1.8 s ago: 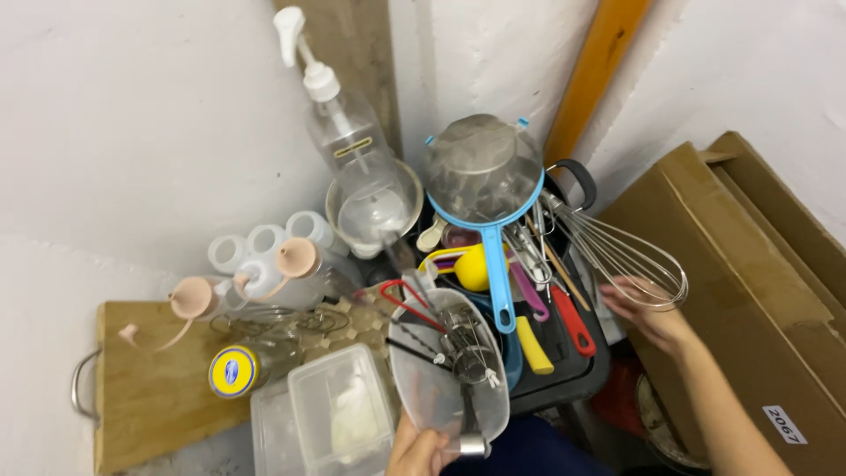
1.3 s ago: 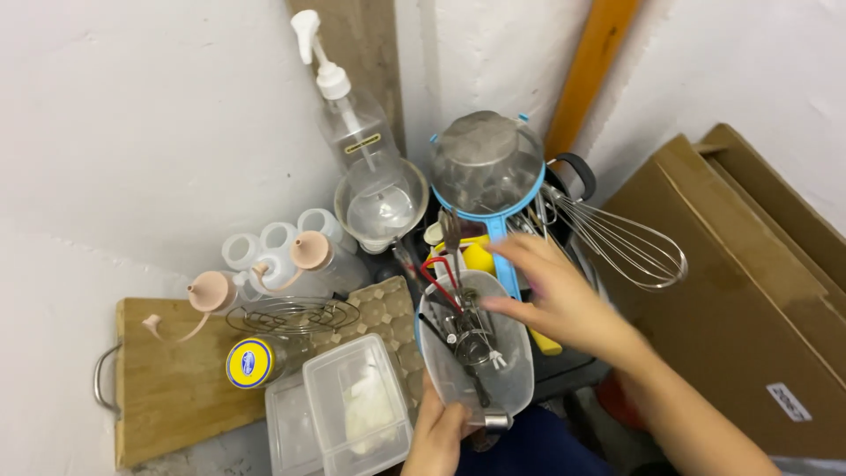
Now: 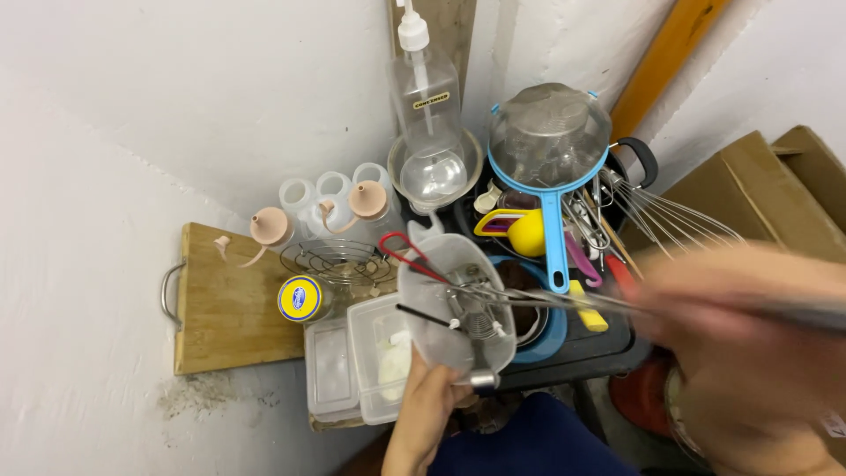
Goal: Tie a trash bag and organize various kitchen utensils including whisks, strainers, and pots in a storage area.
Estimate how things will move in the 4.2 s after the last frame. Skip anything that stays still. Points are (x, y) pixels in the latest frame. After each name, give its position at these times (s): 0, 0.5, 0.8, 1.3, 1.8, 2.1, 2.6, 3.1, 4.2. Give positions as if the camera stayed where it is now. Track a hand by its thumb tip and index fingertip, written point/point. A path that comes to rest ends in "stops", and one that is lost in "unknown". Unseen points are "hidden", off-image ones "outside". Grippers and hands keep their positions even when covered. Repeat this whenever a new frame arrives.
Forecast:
translucent plastic pitcher: (456, 304) (373, 308) (345, 319) (382, 319) (435, 314) (459, 343) (444, 312) (445, 314) (461, 301)
bunch of twisted metal bar spoons: (648, 304) (680, 253) (508, 316) (472, 344) (470, 366) (468, 381) (466, 408) stops
red-handled wire skimmer: (436, 275) (327, 280) (300, 295) (351, 283) (408, 269) (409, 267) (510, 322) (607, 280) (844, 303)
long metal serving spoon: hidden (333, 277) (316, 285) (364, 276) (408, 263) (419, 273) (454, 308) (542, 241) hidden
metal mixer attachment with white tip: (456, 317) hidden hidden hidden (431, 306) (434, 320) (434, 306) (434, 293) (448, 280)
metal mixer attachment with white tip: (494, 323) hidden hidden hidden (470, 308) (468, 311) (466, 316) (468, 315) (480, 303)
thin black straw: (426, 316) (332, 334) (317, 340) (360, 329) (397, 315) (413, 317) (402, 282) (407, 280) (425, 266)
metal tongs: (480, 362) (409, 388) (394, 384) (425, 381) (459, 368) (466, 370) (462, 364) (463, 365) (472, 355)
left hand: (452, 373)/(432, 320) (373, 407)/(348, 332) (358, 408)/(323, 333) (391, 406)/(358, 327) (428, 384)/(406, 321) (442, 383)/(411, 320) (433, 376)/(413, 315) (432, 381)/(404, 316) (443, 365)/(425, 301)
right hand: (610, 328)/(615, 310) outside/(799, 295) (516, 365)/(504, 360) (488, 385)/(465, 381) (526, 277)/(521, 268) (390, 301)/(376, 234) (556, 336)/(616, 320) (750, 295)/(727, 296) (679, 367)/(691, 301)

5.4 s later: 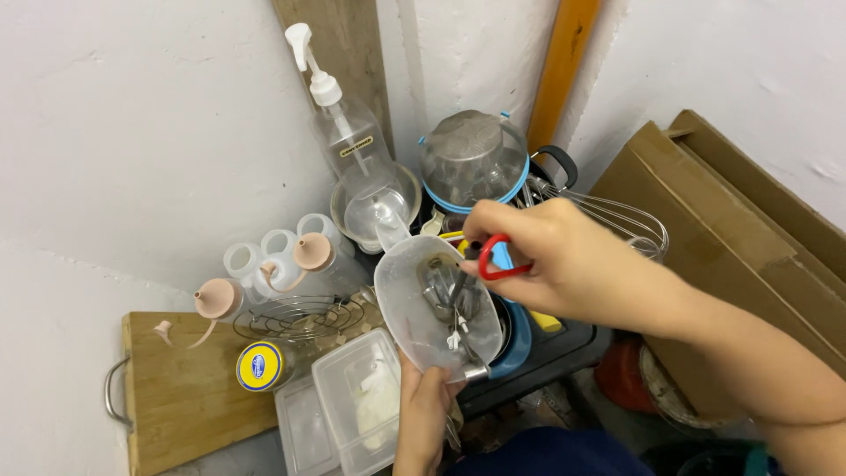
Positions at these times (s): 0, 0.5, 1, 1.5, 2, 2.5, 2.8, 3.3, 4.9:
translucent plastic pitcher: (436, 307) (438, 313) (424, 320) (433, 330) (462, 329) (480, 324) (484, 323) (482, 326) hidden
red-handled wire skimmer: (509, 262) (539, 267) (824, 213) (652, 244) (648, 310) (588, 327) (617, 334) (631, 329) hidden
long metal serving spoon: (621, 233) (607, 226) (657, 143) (571, 197) hidden hidden hidden hidden hidden
metal mixer attachment with white tip: hidden (453, 282) (439, 291) (451, 299) (446, 292) (455, 279) (483, 284) hidden (541, 220)
metal mixer attachment with white tip: (456, 331) (455, 328) (444, 339) (456, 345) (456, 323) (465, 312) (494, 315) hidden hidden
thin black straw: (459, 288) (463, 308) (457, 351) (467, 363) (477, 357) (485, 349) (516, 368) (487, 391) hidden
metal tongs: (471, 357) (474, 361) (460, 364) (469, 376) (487, 382) (501, 378) (514, 384) (508, 388) hidden
left hand: (445, 373)/(416, 315) (445, 376)/(414, 318) (437, 384)/(400, 326) (441, 396)/(407, 334) (456, 398)/(423, 339) (474, 392)/(430, 336) (483, 346)/(478, 328) (547, 314)/(537, 290) (491, 240)/(503, 228)
right hand: (471, 277)/(479, 247) (487, 304)/(447, 259) (755, 172)/(738, 164) (612, 217)/(617, 209) (565, 318)/(577, 300) (522, 315)/(509, 258) (532, 317)/(514, 262) (541, 329)/(516, 269) unknown

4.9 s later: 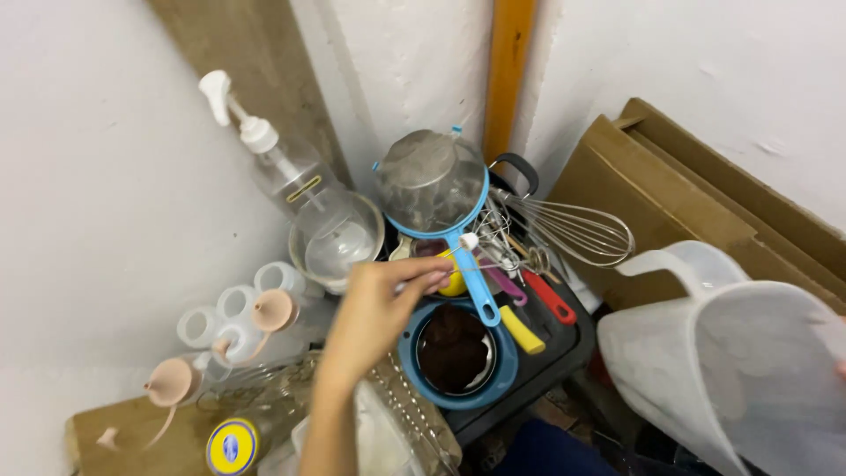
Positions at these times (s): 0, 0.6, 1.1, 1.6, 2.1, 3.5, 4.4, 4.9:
translucent plastic pitcher: hidden hidden (698, 367) (699, 373) (713, 383) (718, 408) stops
red-handled wire skimmer: hidden hidden hidden hidden (842, 405) (819, 408) (815, 417) (810, 410)
metal mixer attachment with white tip: (482, 251) (496, 232) (470, 250) (467, 264) hidden (515, 237) stops
metal mixer attachment with white tip: hidden hidden (664, 387) (665, 388) (680, 386) (529, 237) (489, 244) (535, 242)
thin black straw: hidden hidden hidden (667, 451) (670, 455) (670, 426) (663, 429) (659, 425)
left hand: (433, 276)/(446, 262) (496, 267)/(496, 250) (482, 287)/(474, 267) (480, 294)/(478, 280) (520, 275)/(507, 261) (539, 247)/(546, 247) (482, 260)/(485, 259) (656, 355)/(675, 342)

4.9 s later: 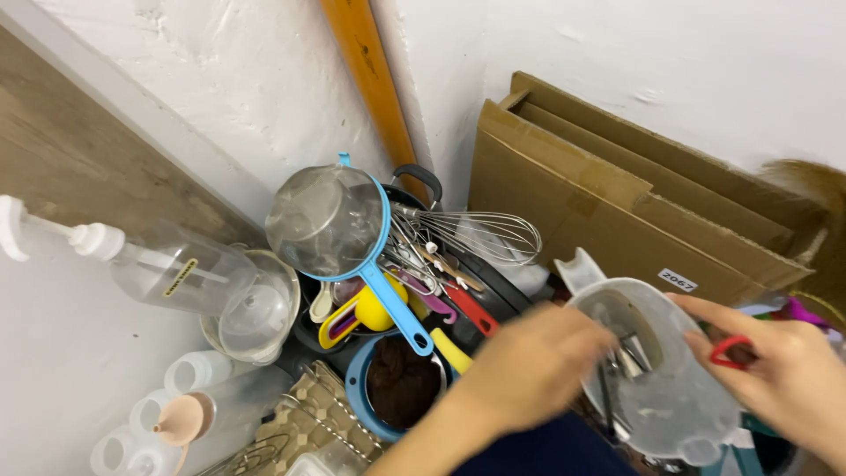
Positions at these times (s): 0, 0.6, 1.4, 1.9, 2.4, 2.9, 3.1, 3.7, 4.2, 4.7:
translucent plastic pitcher: (657, 370) (610, 378) (583, 387) (574, 390) (570, 393) (597, 371) (586, 371) (570, 379) (541, 374) (541, 403)
red-handled wire skimmer: (738, 352) (737, 364) (710, 368) (696, 367) (692, 374) (693, 356) (685, 352) (679, 356) (670, 360) (645, 364)
bunch of metal piping tips: (632, 357) hidden hidden hidden hidden (375, 276) (307, 295) hidden hidden hidden
thin black straw: (605, 397) (571, 407) (545, 402) hidden hidden hidden hidden hidden hidden hidden
metal tongs: (616, 413) (584, 411) (558, 413) (534, 405) (523, 416) (554, 381) (547, 383) (534, 390) (518, 375) (498, 436)
left hand: (577, 344)/(592, 326) (601, 344)/(605, 326) (626, 377)/(623, 369) (612, 354)/(601, 336) (595, 363)/(585, 349) (364, 289)/(368, 280) (299, 283)/(294, 290) (309, 280)/(314, 269) (582, 401)/(584, 389) (587, 346)/(602, 341)
right hand: (683, 341)/(676, 299) (649, 354)/(627, 292) (623, 379)/(583, 312) (621, 381)/(577, 314) (605, 381)/(575, 318) (628, 349)/(611, 302) (622, 349)/(601, 299) (614, 359)/(580, 303) (590, 370)/(551, 314) (576, 385)/(527, 325)

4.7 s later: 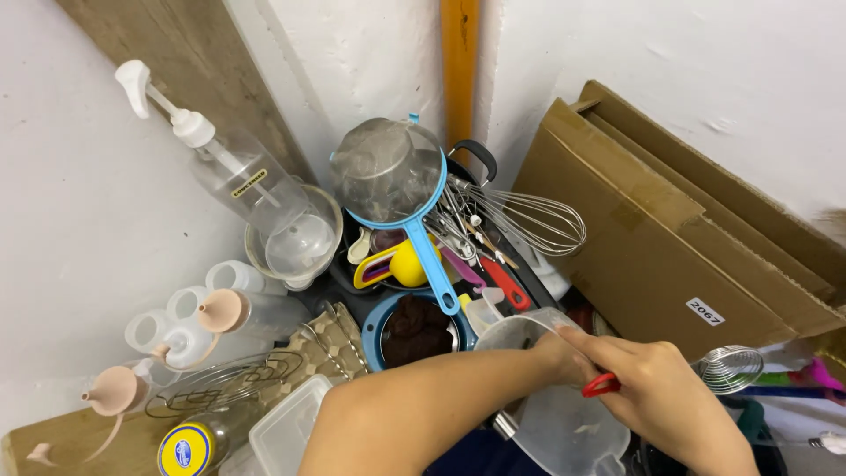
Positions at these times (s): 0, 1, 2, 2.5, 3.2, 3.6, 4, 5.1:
translucent plastic pitcher: (555, 397) (583, 383) (588, 385) (611, 387) outside outside (756, 439) (781, 447)
red-handled wire skimmer: (668, 377) (664, 366) (690, 380) (725, 404) outside outside outside outside
metal tongs: (508, 420) (530, 389) (528, 383) (558, 393) outside outside outside (778, 416)
left hand: (598, 366)/(613, 366) (372, 241)/(374, 235) (522, 421)/(516, 367) (572, 451)/(562, 381) outside outside (716, 454)/(739, 454) (793, 440)/(786, 417)
right hand: (592, 387)/(554, 320) (611, 355)/(598, 317) (626, 358)/(621, 319) (655, 368)/(658, 329) outside outside outside outside

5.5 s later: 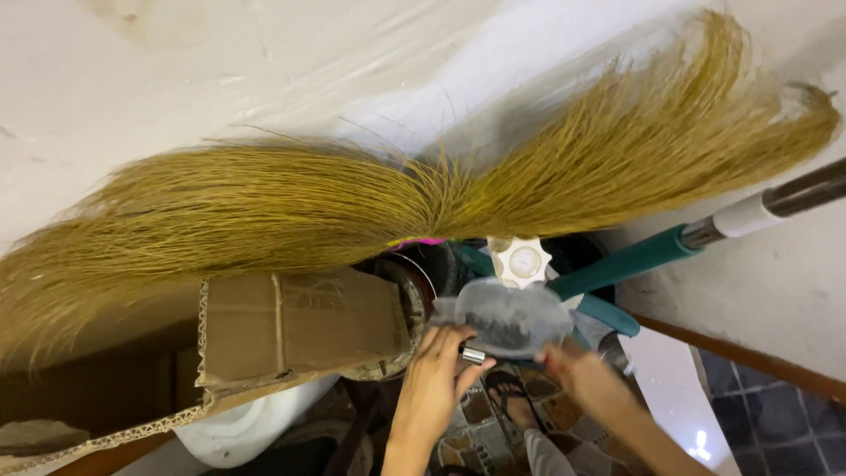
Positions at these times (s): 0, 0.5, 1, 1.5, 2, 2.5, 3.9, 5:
translucent plastic pitcher: (510, 319) (506, 312) (508, 324) (519, 311) (501, 311) (495, 308) (555, 402) outside
red-handled wire skimmer: (582, 354) (584, 345) (598, 351) (602, 353) (577, 339) (575, 332) outside outside
metal tongs: (472, 352) (483, 354) (482, 345) (478, 343) (478, 350) (476, 352) hidden outside
left hand: (493, 362)/(469, 332) (500, 369)/(478, 338) (498, 370)/(480, 337) (496, 376)/(475, 344) (500, 376)/(478, 345) (502, 382)/(475, 351) unknown
right hand: (558, 375)/(541, 354) (562, 364)/(539, 353) (567, 370)/(540, 350) (581, 368)/(558, 338) (570, 356)/(543, 332) (551, 333)/(546, 329) (627, 458)/(633, 444) outside

